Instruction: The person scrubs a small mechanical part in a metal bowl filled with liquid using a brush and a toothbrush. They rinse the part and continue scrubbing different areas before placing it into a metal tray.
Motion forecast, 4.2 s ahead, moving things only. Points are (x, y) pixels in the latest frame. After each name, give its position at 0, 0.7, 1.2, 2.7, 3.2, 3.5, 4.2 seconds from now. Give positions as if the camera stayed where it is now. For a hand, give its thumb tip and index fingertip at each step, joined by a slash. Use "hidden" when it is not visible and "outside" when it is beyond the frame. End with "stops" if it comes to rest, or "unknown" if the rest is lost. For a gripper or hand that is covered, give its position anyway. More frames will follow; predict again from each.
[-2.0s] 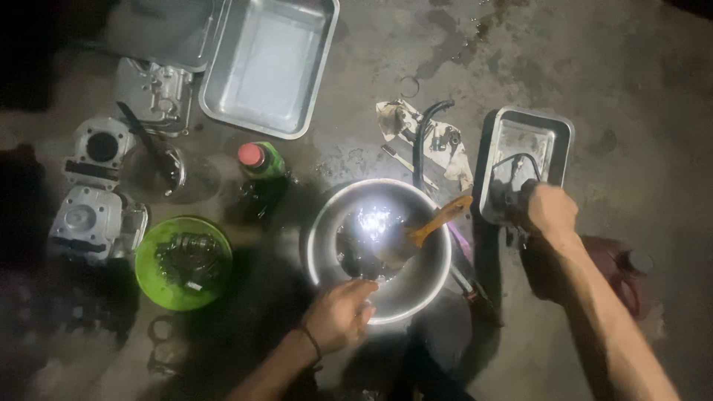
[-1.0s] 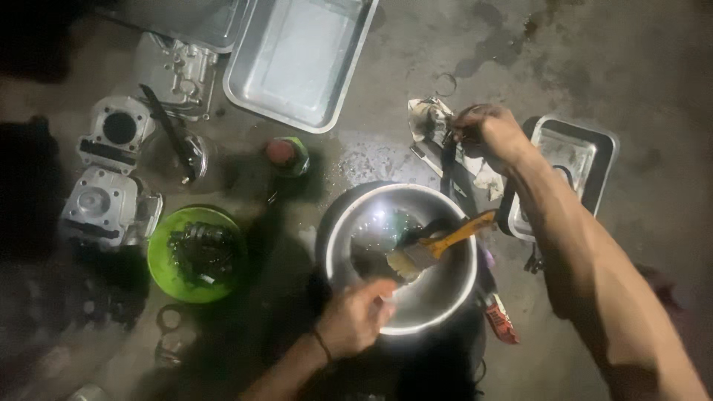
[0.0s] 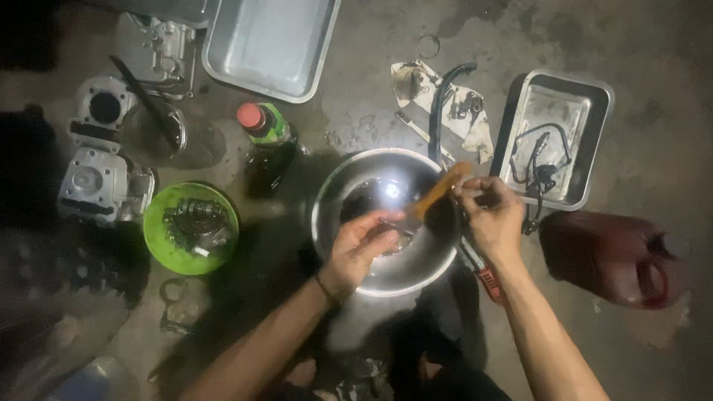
small dark metal part: (397, 224) (372, 214) (366, 228) (374, 233) (376, 220) (371, 221) (379, 235)
paintbrush with orange wooden handle: (429, 199) (419, 237) (431, 244) (454, 232) (418, 233) (433, 241) (446, 244)
left hand: (398, 234)/(400, 215) (378, 218)/(377, 211) (379, 227)/(384, 215) (381, 228)/(382, 217) (377, 225)/(377, 212) (379, 229)/(376, 211) (368, 231)/(371, 222)
right hand: (453, 189)/(471, 181) (402, 243)/(405, 240) (400, 241)/(405, 240) (403, 230)/(416, 209) (400, 238)/(404, 224) (397, 237)/(405, 232) (408, 229)/(413, 239)

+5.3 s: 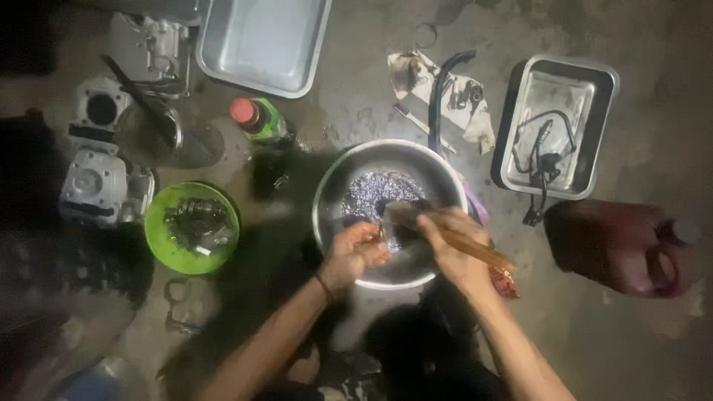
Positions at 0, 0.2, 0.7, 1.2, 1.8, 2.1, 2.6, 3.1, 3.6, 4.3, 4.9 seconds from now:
small dark metal part: (377, 235) (371, 242) (382, 228) (387, 215) (395, 230) (381, 220) (377, 222) (377, 217) (396, 226) (417, 258) (429, 261)
paintbrush with orange wooden handle: (448, 235) (451, 243) (472, 234) (412, 239) (411, 245) (427, 231) (429, 208) (437, 190) stops
white toothbrush: (490, 249) (490, 249) (490, 249) (490, 249) (490, 249) (490, 249) (505, 251) (514, 252) (504, 242) (463, 255) (493, 228)
left hand: (385, 240)/(383, 227) (370, 224)/(383, 225) (381, 239)/(384, 224) (386, 223)/(394, 205) (399, 233)/(397, 222) (385, 229)/(382, 211) (379, 231)/(371, 222) (375, 221)/(380, 198) (405, 246)/(407, 207) (431, 275)/(434, 244) (428, 278)/(432, 242)
right hand: (412, 219)/(415, 227) (411, 225)/(414, 231) (423, 222)/(426, 229) (406, 231)/(405, 226) (403, 240)/(407, 231) (406, 227)/(411, 228) (409, 211)/(421, 215) (512, 243)/(514, 241) (512, 254)/(518, 258) (466, 245)/(465, 240) (458, 236)/(476, 233)

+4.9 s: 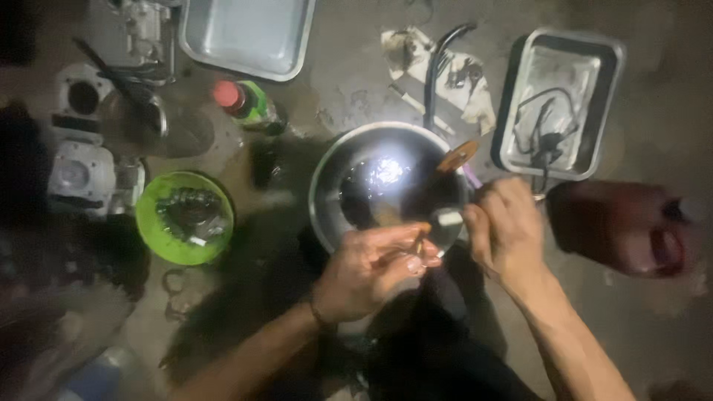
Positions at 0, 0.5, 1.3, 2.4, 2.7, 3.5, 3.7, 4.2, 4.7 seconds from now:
small dark metal part: (419, 245) (409, 225) (387, 220) (407, 239) (409, 249) (365, 200) (380, 209) (390, 233) (402, 242)
paintbrush with orange wooden handle: (438, 173) (438, 173) (438, 173) (438, 173) (438, 173) (438, 173) (388, 161) (340, 185) (340, 185)
white toothbrush: (486, 208) (487, 193) hidden (436, 244) (451, 219) (402, 189) (410, 201) (433, 233) (449, 221)
left hand: (419, 263)/(422, 225) (407, 249)/(418, 209) (396, 231)/(394, 206) (414, 263)/(415, 223) (420, 264)/(423, 220) (378, 223)/(370, 184) (393, 226)/(382, 185) (413, 249)/(400, 208) (418, 260)/(410, 223)
right hand: (450, 217)/(468, 214) (475, 201)/(476, 204) (379, 200)/(383, 204) (432, 220)/(441, 248) (436, 207)/(445, 232) (407, 222)/(414, 184) (378, 216)/(386, 196) (438, 203)/(445, 218) (437, 210)/(445, 236)

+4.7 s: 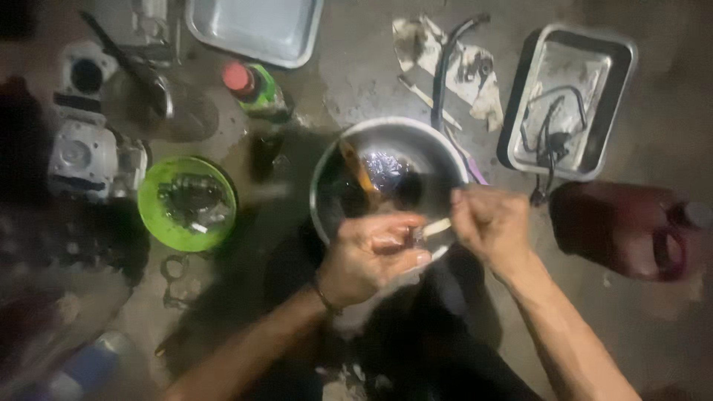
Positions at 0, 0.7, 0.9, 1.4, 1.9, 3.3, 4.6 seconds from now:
small dark metal part: (414, 237) (396, 210) (389, 197) (405, 219) (412, 230) (390, 210) (400, 212)
white toothbrush: (462, 218) (460, 173) (423, 167) (468, 213) (451, 225) (430, 195) (461, 193)
left hand: (429, 256)/(424, 218) (413, 227)/(403, 202) (402, 217)/(396, 188) (416, 246)/(412, 205) (436, 261)/(432, 217) (407, 231)/(394, 193) (418, 226)/(401, 189)
right hand: (450, 207)/(457, 234) (460, 185)/(471, 188) (418, 207)/(428, 167) (465, 181)/(465, 211) (450, 194)/(461, 229) (428, 207)/(436, 211) (457, 181)/(458, 202)

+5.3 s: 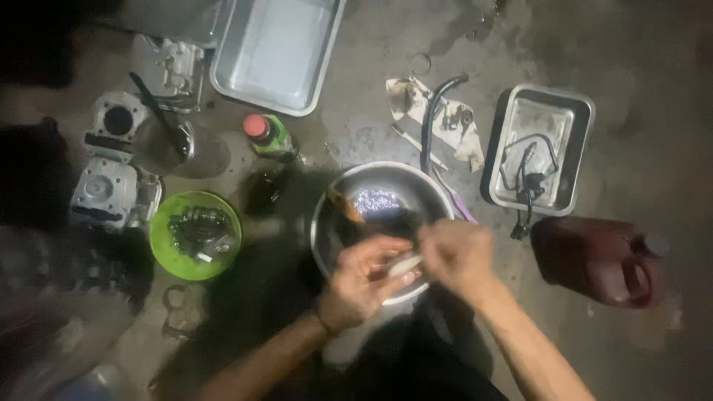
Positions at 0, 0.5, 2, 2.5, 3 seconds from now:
small dark metal part: (401, 261) (392, 240) (393, 241) (402, 253) (405, 262)
white toothbrush: (429, 255) hidden hidden (442, 259) (447, 247)
left hand: (413, 275)/(407, 246) (408, 260)/(396, 221) (406, 257)/(399, 225) (414, 271)/(409, 236) (419, 283)/(413, 247)
right hand: (427, 224)/(445, 256) (396, 238)/(398, 237) (419, 218)/(420, 222) (449, 232)/(450, 247) (442, 233)/(456, 253)

